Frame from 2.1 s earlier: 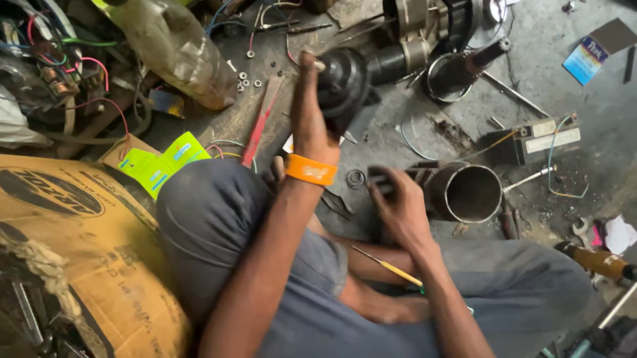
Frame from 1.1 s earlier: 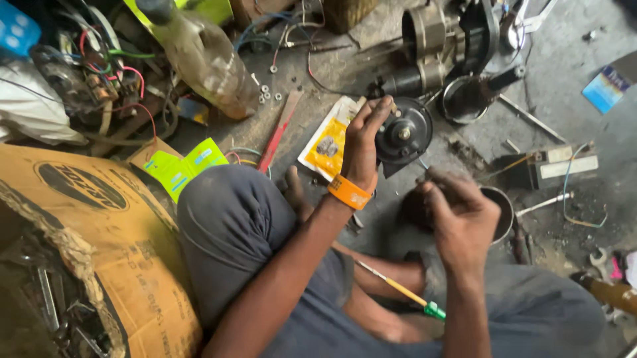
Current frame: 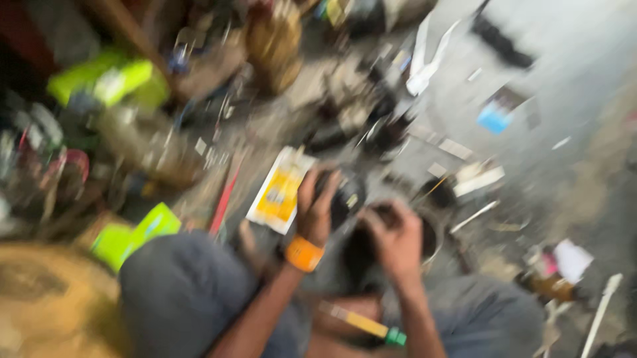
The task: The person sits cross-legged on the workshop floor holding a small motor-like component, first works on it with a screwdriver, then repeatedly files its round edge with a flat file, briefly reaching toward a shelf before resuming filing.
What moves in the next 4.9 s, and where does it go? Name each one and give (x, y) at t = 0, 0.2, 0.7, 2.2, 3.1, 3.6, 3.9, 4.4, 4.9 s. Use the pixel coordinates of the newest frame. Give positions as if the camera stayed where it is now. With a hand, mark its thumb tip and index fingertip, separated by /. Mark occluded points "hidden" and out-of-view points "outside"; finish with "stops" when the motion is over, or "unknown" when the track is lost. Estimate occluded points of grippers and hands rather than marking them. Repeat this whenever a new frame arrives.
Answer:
black round vehicle horn: (341, 195) (335, 205) (332, 194) (346, 201) (358, 200) (359, 198) (369, 194) (365, 193) (358, 189)
left hand: (335, 179)/(338, 173) (314, 185)/(322, 178) (314, 171)/(324, 170) (330, 176)/(340, 173) (346, 176)/(346, 187) (355, 176)/(349, 180) (391, 208)/(369, 169) (384, 203)/(368, 171) (361, 180)/(360, 172)
right hand: (364, 214)/(369, 210) (358, 214)/(361, 206) (353, 211)/(355, 206) (370, 219)/(370, 213) (374, 221)/(375, 213) (376, 218)/(376, 213) (391, 214)/(391, 208) (387, 214)/(387, 205) (386, 218)/(390, 199)

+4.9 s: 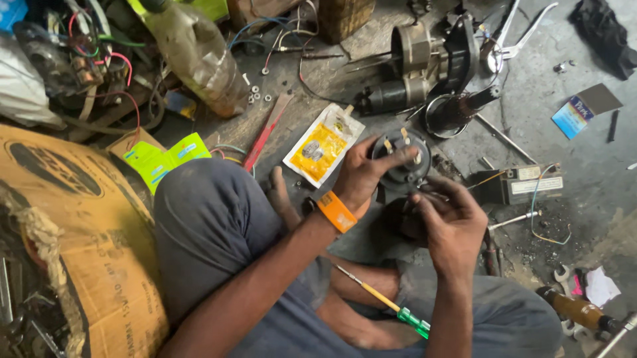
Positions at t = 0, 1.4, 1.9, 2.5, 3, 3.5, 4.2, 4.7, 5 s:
black round vehicle horn: (402, 161) (429, 224) (426, 236) (421, 245) (418, 247) (428, 248) (436, 244) (445, 255) (445, 261)
green-handled screwdriver with yellow shaft: (386, 301) (386, 301) (386, 301) (386, 301) (386, 301) (386, 301) (476, 346) (528, 339) (522, 340)
left hand: (410, 152)/(408, 143) (427, 260)/(451, 213) (423, 275)/(442, 221) (416, 281)/(435, 227) (414, 282)/(432, 226) (427, 285)/(448, 235) (442, 278)/(451, 227) (449, 288)/(460, 237) (448, 292)/(466, 240)
right hand: (421, 199)/(431, 180) (478, 213)/(479, 201) (452, 237)/(448, 229) (440, 240)/(440, 236) (430, 240)/(431, 235) (476, 262)/(469, 248) outside/(502, 336) outside/(561, 354) outside/(562, 356)

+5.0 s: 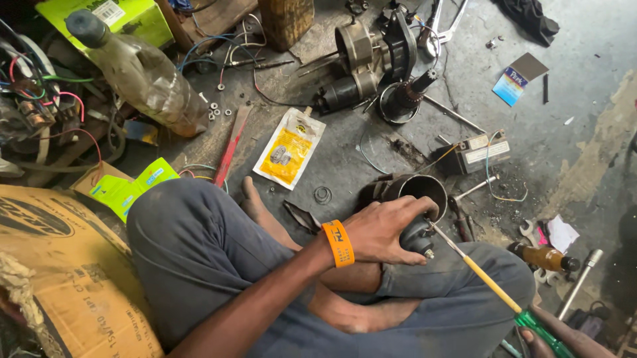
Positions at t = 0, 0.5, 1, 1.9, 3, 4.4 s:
black round vehicle horn: (417, 235) (417, 239) (415, 241) (411, 245) (408, 241) (407, 211)
green-handled screwdriver with yellow shaft: (502, 294) (498, 297) (493, 298) (491, 293) (488, 287) (483, 305)
left hand: (425, 262)/(432, 212) (425, 264)/(432, 212) (417, 263)/(420, 205) (415, 266)/(415, 219) (412, 263)/(418, 214) (421, 235)/(410, 194)
right hand: (533, 324)/(539, 302) (521, 328)/(531, 309) (512, 331)/(525, 317) (517, 331)/(530, 322) (513, 315)/(525, 297) (510, 349)/(503, 316)

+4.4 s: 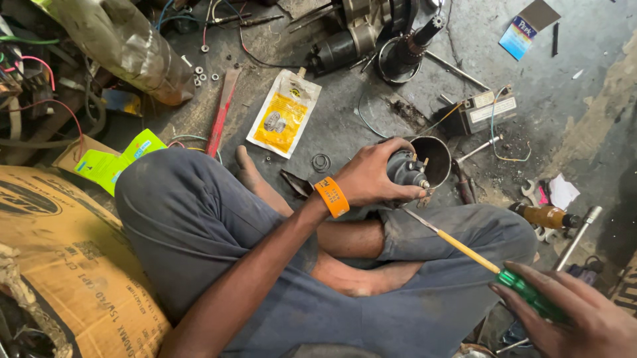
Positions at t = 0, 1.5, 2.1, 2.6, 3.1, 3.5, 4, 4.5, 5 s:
black round vehicle horn: (407, 173) (413, 179) (414, 179) (417, 184) (407, 245) stops
green-handled screwdriver with yellow shaft: (484, 263) (490, 250) (489, 252) (495, 261) (473, 323) (458, 325) (452, 321) stops
left hand: (422, 197)/(411, 156) (427, 203)/(418, 156) (429, 204)/(420, 155) (432, 210)/(423, 164) (427, 268)/(392, 237) (418, 274)/(399, 242) (417, 273)/(403, 236) stops
right hand: (508, 303)/(502, 273) (514, 277)/(535, 259) (511, 276)/(528, 257) (520, 293)/(530, 271) outside/(513, 333) (481, 357)/(487, 328) (478, 349)/(499, 335) (470, 355)/(487, 340) (467, 355)/(480, 339)

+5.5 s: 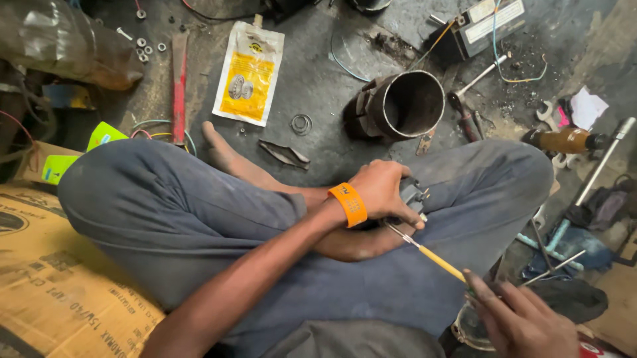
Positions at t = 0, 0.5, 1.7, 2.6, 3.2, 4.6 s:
black round vehicle horn: (408, 199) (405, 196) (393, 200) (402, 202) (411, 208) (411, 208)
green-handled screwdriver with yellow shaft: (449, 268) (439, 270) (465, 248) (474, 242) (479, 246) (477, 248)
left hand: (416, 225)/(406, 179) (413, 221)/(405, 174) (392, 231)/(416, 195) (407, 227)/(419, 189) (412, 227)/(399, 194) (410, 230)/(401, 195)
right hand: (472, 305)/(469, 273) (457, 300)/(457, 270) (483, 285)/(484, 252) (492, 278)/(498, 250) (496, 281)/(512, 262) (500, 268)/(493, 272)

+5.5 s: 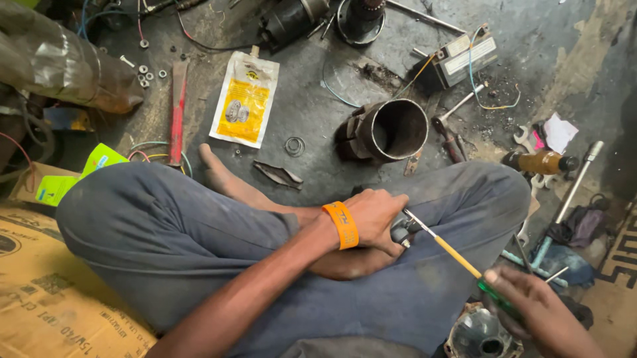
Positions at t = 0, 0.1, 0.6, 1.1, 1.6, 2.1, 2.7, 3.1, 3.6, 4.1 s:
black round vehicle horn: (401, 227) (400, 226) (396, 223) (399, 230) (394, 232) (317, 77) (312, 73) (336, 99) (347, 122) (342, 122)
green-handled screwdriver with yellow shaft: (464, 263) (463, 260) (452, 258) (455, 252) (454, 261) (360, 197) (300, 145) stops
left hand: (401, 248)/(391, 214) (403, 246)/(390, 213) (400, 247)/(390, 210) (402, 245)/(394, 211) (403, 246)/(394, 212) (344, 91)/(328, 60) (279, 46)/(307, 45) (322, 76)/(335, 67) (335, 94)/(357, 84) (334, 95)/(349, 86)
right hand: (486, 278)/(487, 280) (475, 293)/(490, 275) (481, 282)/(476, 278) (482, 285)/(477, 257) (477, 281)/(467, 268) (380, 226)/(380, 204) (330, 158)/(327, 149) (377, 123)/(343, 121) (374, 127)/(343, 122) (371, 128)/(334, 130)

